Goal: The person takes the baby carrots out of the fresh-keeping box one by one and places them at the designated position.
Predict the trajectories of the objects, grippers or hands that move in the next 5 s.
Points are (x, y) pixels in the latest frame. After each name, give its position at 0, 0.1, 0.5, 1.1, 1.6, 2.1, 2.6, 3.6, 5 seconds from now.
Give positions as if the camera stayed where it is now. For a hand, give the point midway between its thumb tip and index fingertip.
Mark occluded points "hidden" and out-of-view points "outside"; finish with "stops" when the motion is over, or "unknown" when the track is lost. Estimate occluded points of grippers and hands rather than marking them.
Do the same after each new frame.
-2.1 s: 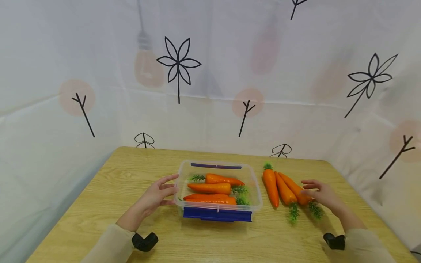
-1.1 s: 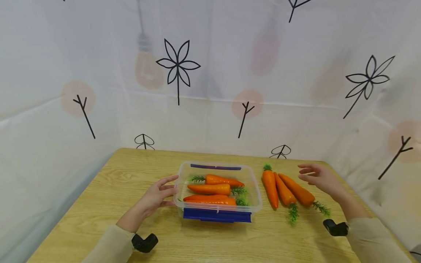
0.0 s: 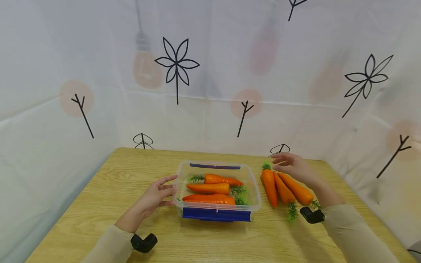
orange toy carrot with green leaves: (222, 180) (222, 180) (222, 180) (222, 180) (222, 180) (222, 180) (222, 180) (218, 179) (220, 163)
right hand: (278, 163) (276, 162) (267, 161) (250, 161) (236, 162) (225, 165) (221, 177) (225, 177) (224, 162)

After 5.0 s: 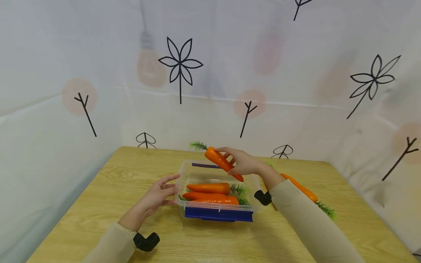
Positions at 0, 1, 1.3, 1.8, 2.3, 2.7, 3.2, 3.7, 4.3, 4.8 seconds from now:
orange toy carrot with green leaves: (222, 163) (249, 165) (256, 167) (269, 171) (283, 176) (298, 176) (313, 180) (317, 185) (310, 189) (306, 189)
right hand: (227, 162) (253, 164) (262, 166) (275, 170) (289, 174) (304, 177) (320, 180) (323, 186) (317, 192) (318, 185)

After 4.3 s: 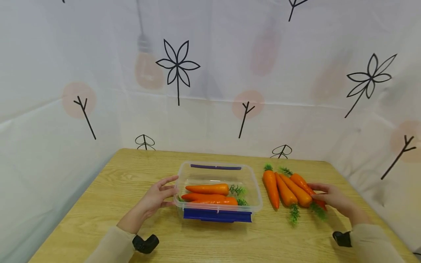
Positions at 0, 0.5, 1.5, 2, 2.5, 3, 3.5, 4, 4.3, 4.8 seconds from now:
right hand: (316, 192) (316, 185) (301, 167) (288, 167) (274, 164) (262, 163) (249, 162) (236, 164) (229, 163) (218, 168)

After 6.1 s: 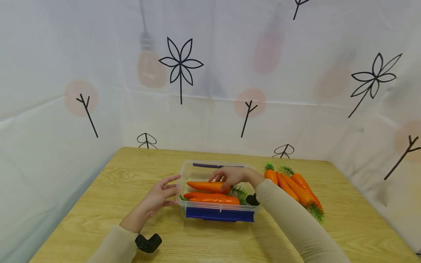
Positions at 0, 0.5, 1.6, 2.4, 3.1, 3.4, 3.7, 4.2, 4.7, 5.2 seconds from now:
orange toy carrot with green leaves: (210, 187) (210, 174) (233, 153) (264, 152) (285, 167) (293, 172) (303, 176) (319, 178) (320, 186) (319, 193)
right hand: (221, 188) (220, 176) (244, 157) (274, 156) (295, 170) (303, 177) (314, 180) (330, 181) (330, 190) (328, 195)

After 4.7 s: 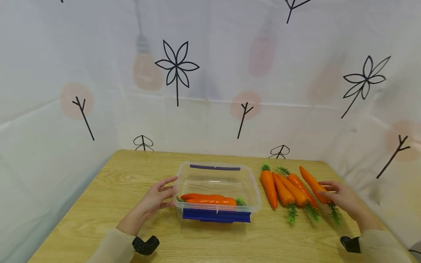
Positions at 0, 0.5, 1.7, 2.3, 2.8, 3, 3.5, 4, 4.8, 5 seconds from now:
right hand: (325, 189) (323, 194) (311, 166) (283, 159) (261, 159) (253, 160) (233, 165) (218, 182) (218, 202) (219, 204)

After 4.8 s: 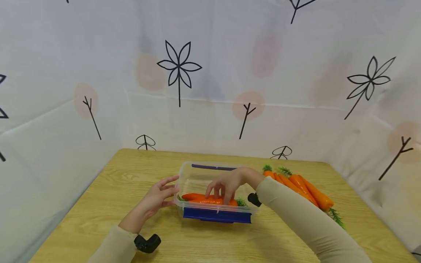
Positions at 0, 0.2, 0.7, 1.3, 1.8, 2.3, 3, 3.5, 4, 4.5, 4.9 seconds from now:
orange toy carrot with green leaves: (214, 202) (215, 203) (215, 199) (224, 177) (244, 168) (264, 166) (289, 172) (307, 175) (318, 180) (327, 185) (327, 188)
right hand: (220, 203) (221, 205) (222, 199) (231, 176) (251, 167) (273, 165) (298, 171) (315, 174) (327, 180) (336, 188) (337, 190)

